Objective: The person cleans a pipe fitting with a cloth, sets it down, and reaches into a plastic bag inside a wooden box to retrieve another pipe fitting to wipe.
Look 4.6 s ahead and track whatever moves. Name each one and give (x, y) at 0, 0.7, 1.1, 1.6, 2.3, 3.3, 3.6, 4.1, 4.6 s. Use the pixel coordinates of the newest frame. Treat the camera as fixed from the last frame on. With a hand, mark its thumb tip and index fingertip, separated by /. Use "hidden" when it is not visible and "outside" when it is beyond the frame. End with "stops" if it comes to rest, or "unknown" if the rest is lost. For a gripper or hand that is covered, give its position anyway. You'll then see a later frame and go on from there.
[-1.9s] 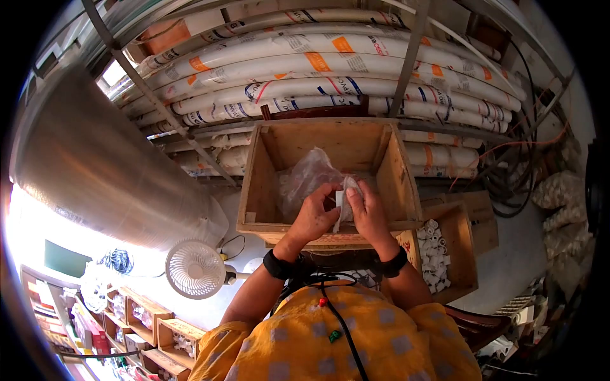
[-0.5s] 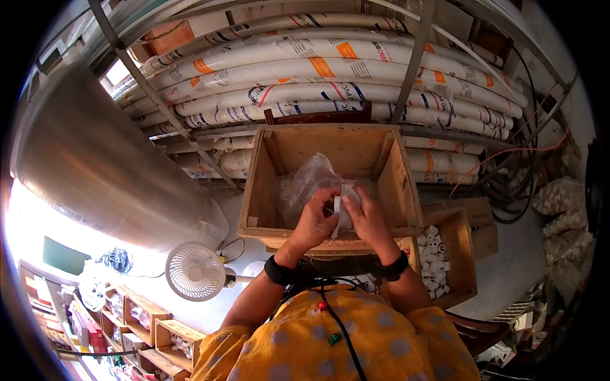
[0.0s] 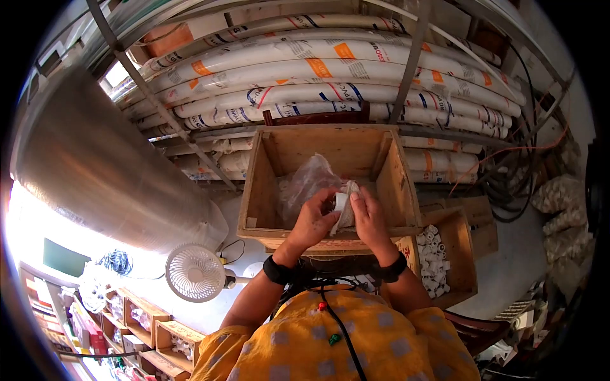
white plastic pipe fitting: (340, 203) (339, 207) (339, 211) (341, 203) (348, 219) (334, 195) (355, 199) (370, 212) (340, 197)
off-white cloth: (349, 202) (347, 198) (347, 201) (359, 196) (359, 187) (346, 201) (349, 221) (357, 229) (370, 203)
left hand: (342, 211)/(341, 191) (333, 199)/(343, 192) (336, 197)/(344, 191) (342, 207)/(347, 192) (349, 228)/(357, 208) (323, 194)/(341, 176) (359, 205)/(353, 176) (370, 219)/(372, 187) (341, 197)/(342, 185)
right hand: (353, 195)/(352, 195) (347, 205)/(346, 185) (341, 206)/(345, 196) (366, 190)/(358, 188) (372, 186)/(362, 196) (343, 209)/(338, 200) (344, 213)/(339, 199) (351, 214)/(344, 197) (344, 207)/(337, 184)

